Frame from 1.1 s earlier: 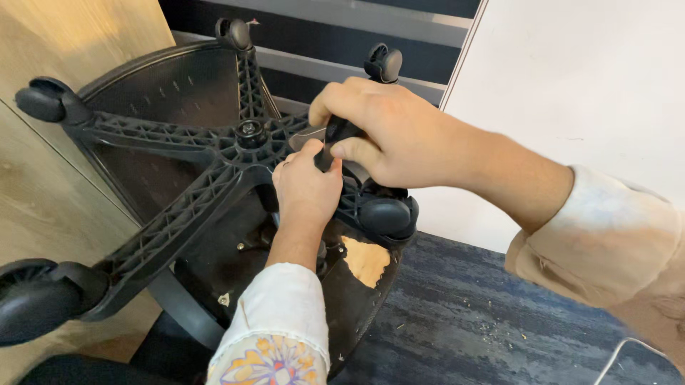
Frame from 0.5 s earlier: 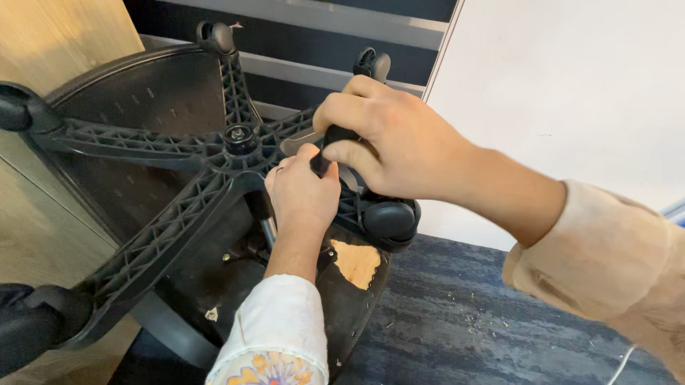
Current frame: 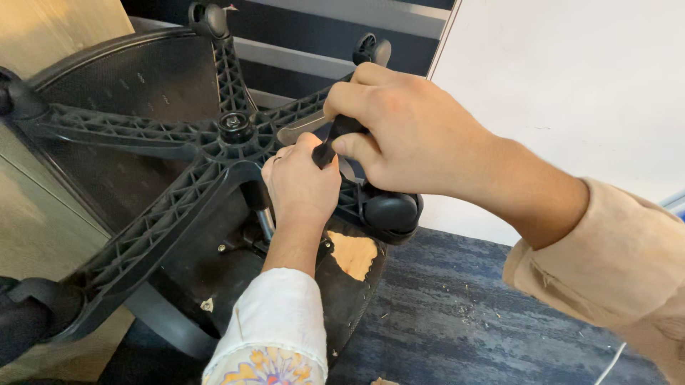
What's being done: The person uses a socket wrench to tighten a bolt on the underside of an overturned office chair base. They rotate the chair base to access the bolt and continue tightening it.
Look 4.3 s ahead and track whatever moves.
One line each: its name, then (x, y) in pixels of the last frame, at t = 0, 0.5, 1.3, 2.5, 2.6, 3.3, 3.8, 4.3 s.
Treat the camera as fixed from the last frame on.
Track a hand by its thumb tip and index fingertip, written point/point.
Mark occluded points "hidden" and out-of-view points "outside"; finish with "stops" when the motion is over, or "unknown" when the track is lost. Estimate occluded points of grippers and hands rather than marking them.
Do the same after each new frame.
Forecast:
black-handled socket wrench: (331, 144) (331, 143) (338, 130) (343, 87) (342, 83) (319, 60) (301, 55) (294, 57)
black office chair with five-spoke wheeled base: (234, 156) (234, 156) (239, 152) (244, 116) (247, 112) (248, 114) (239, 132) (243, 138)
left hand: (331, 150)/(320, 158) (333, 149)/(322, 158) (336, 144)/(322, 147) (333, 118)/(320, 116) (330, 113)/(320, 112) (303, 88)/(293, 92) (286, 87)/(281, 92) (278, 86)/(276, 96)
right hand: (343, 145)/(337, 117) (346, 146)/(334, 125) (342, 125)/(343, 98) (362, 75)/(338, 48) (367, 72)/(340, 48) (352, 43)/(337, 18) (313, 27)/(311, 8) (326, 33)/(312, 10)

